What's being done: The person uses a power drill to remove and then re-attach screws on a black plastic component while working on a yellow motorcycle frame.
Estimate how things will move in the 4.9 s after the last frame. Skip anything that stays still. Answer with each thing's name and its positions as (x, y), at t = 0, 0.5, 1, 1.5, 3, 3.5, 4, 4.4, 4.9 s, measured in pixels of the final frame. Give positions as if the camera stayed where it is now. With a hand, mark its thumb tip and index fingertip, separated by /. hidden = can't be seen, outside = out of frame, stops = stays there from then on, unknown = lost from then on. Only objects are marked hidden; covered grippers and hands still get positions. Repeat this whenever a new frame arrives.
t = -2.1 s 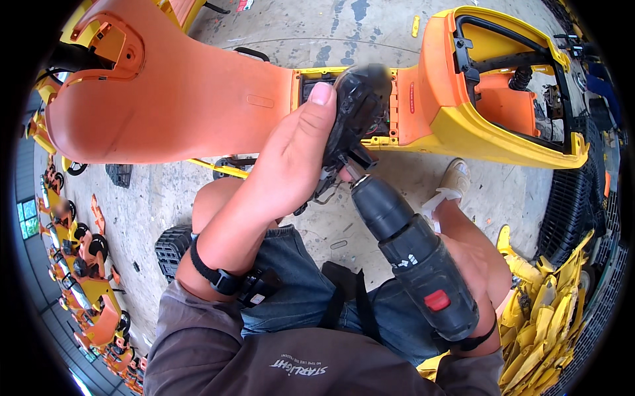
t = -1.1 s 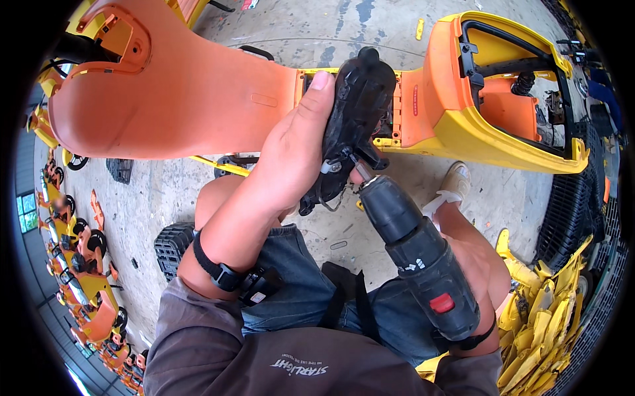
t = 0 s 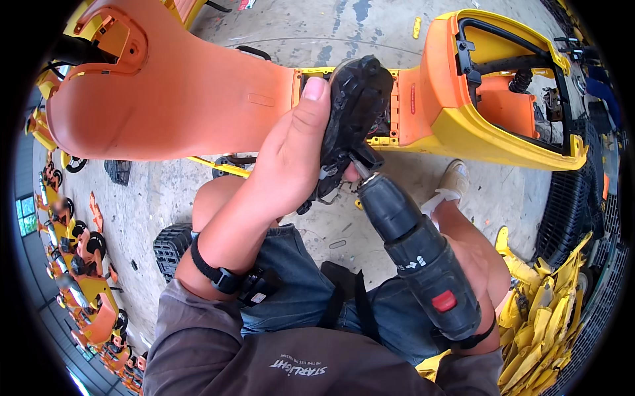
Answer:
black plastic housing: (348, 127) (347, 124) (344, 121) (340, 120) stops
black cordless power drill: (423, 254) (418, 253) (416, 255) (412, 252) (405, 249) stops
left hand: (312, 71)/(373, 111) (310, 72)/(368, 112) (305, 70)/(363, 109) (300, 70)/(361, 104) (299, 90)/(356, 96) (298, 86)/(356, 97) (296, 83)/(358, 95) (294, 83)/(356, 94) (287, 81)/(359, 97)
right hand: (421, 270)/(424, 231) (418, 272)/(425, 232) (416, 274)/(425, 232) (413, 276)/(425, 232) (405, 273)/(418, 228) (405, 271)/(415, 229) (406, 271)/(411, 229) stops

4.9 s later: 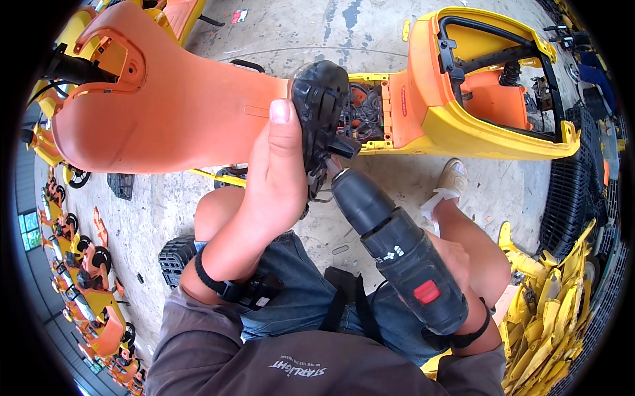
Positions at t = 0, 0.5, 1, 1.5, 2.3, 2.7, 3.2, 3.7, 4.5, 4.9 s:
black cordless power drill: (400, 246) (402, 248) (414, 245) (420, 241) (424, 237) (425, 240) (430, 238) (435, 238) (426, 236) (421, 237)
left hand: (271, 94)/(343, 103) (269, 95)/(344, 111) (270, 87)/(344, 115) (273, 84)/(345, 106) (283, 85)/(354, 112) (286, 83)/(355, 112) (278, 82)/(350, 101) (285, 83)/(345, 106) (285, 85)/(347, 106) (284, 87)/(350, 111)
right hand: (400, 269)/(402, 228) (399, 276)/(402, 231) (404, 274)/(409, 235) (404, 283)/(408, 243) (413, 272)/(415, 245) (413, 275)/(423, 232) (417, 282)/(431, 232) (419, 277)/(431, 238) (409, 280)/(427, 225) (408, 280)/(421, 226)

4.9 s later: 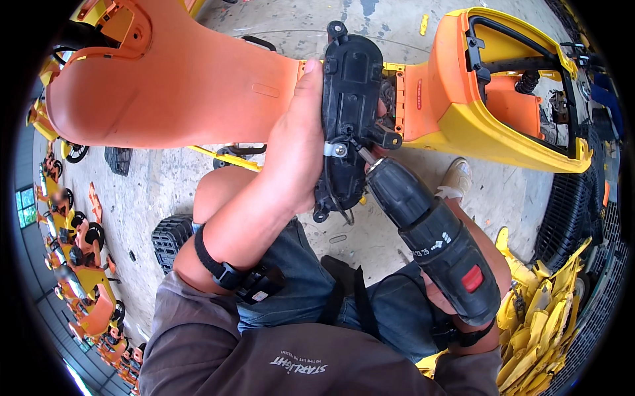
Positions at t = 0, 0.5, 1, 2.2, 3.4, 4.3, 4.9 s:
black cordless power drill: (435, 237) (431, 234) (455, 236) (441, 241) stops
left hand: (307, 61)/(375, 96) (304, 67)/(371, 101) (297, 63)/(366, 89) (288, 57)/(373, 96) (320, 60)/(380, 96) stops
right hand: (416, 280)/(437, 226) (413, 273)/(430, 222) (423, 274)/(437, 234) (423, 265)/(437, 227) (437, 272)/(447, 234) (437, 277)/(450, 236) (435, 266)/(450, 227)

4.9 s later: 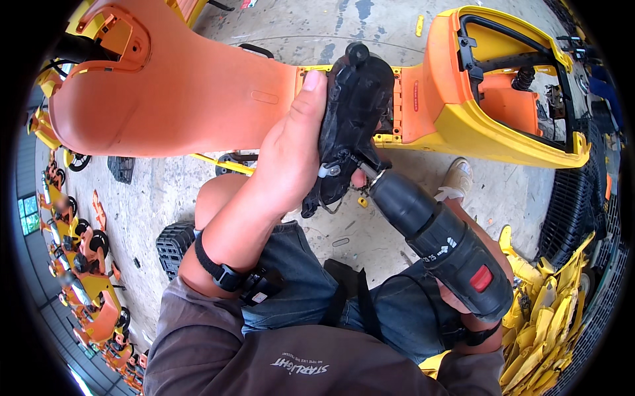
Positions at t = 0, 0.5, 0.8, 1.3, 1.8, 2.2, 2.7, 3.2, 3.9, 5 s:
black cordless power drill: (442, 242) (441, 242) (440, 244) (441, 244) (439, 244) (438, 243) (437, 243) (433, 238) (430, 238) (421, 236)
left hand: (309, 69)/(372, 101) (315, 73)/(373, 106) (315, 73)/(373, 103) (311, 72)/(371, 102) (312, 71)/(372, 104) (310, 69)/(372, 107) (312, 71)/(373, 110) (313, 73)/(372, 107) (315, 72)/(375, 113) (313, 85)/(364, 102)
right hand: (433, 266)/(447, 228) (432, 270)/(449, 229) (433, 268)/(450, 230) (435, 271)/(448, 233) (432, 267)/(449, 229) (428, 266)/(441, 224) (426, 267)/(438, 227) (433, 262)/(435, 226) (430, 263)/(433, 225) (419, 272)/(422, 234)

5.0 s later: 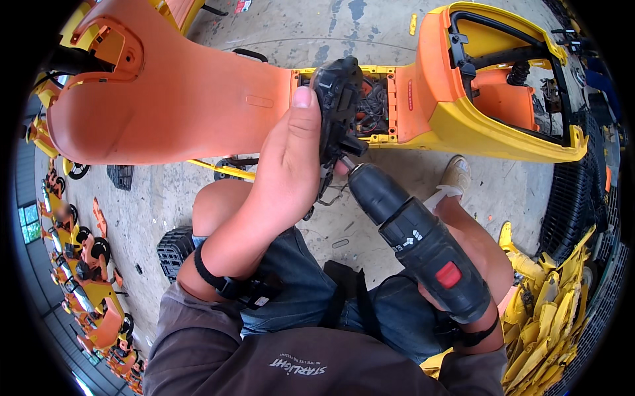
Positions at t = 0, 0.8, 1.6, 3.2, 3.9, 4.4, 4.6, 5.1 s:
black plastic housing: (336, 127) (335, 127) (333, 126) (324, 126) (334, 128) (333, 125) (333, 125) (324, 120)
black cordless power drill: (417, 236) (418, 235) (423, 231) (434, 257) (439, 256) (434, 251) (435, 250) (458, 251)
left hand: (299, 90)/(353, 104) (297, 89)/(356, 108) (292, 80)/(357, 96) (268, 75)/(354, 104) (277, 74)/(361, 108) stops
right hand: (415, 272)/(417, 234) (413, 270)/(418, 236) (417, 274)/(422, 233) (416, 267)/(425, 227) (413, 285)/(428, 245) (422, 261)/(427, 217) (422, 271)/(429, 224) (432, 287)/(432, 253)

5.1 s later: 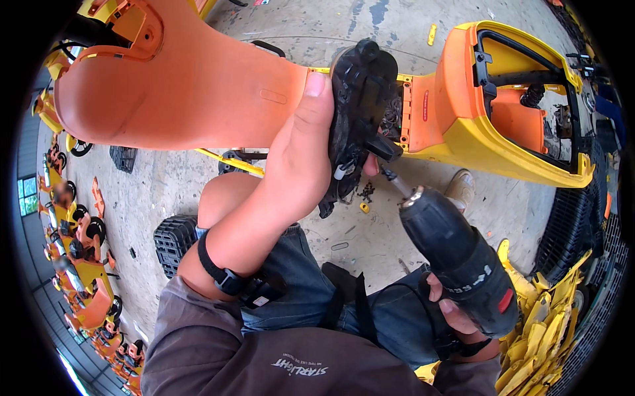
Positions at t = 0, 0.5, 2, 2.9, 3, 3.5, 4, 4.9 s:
black plastic housing: (354, 125) hidden (361, 130) (367, 143) (366, 144) (363, 142) (355, 137) (348, 147)
black cordless power drill: (462, 265) (445, 255) (445, 254) (447, 243) (448, 241) (443, 244) (423, 252) (399, 255)
right hand: (435, 298)/(437, 265) (427, 295)/(439, 263) (424, 282)/(436, 246) (436, 284)/(436, 245) (438, 279)/(436, 239) (429, 288)/(427, 273) (409, 277)/(415, 243) (405, 266)/(423, 232)

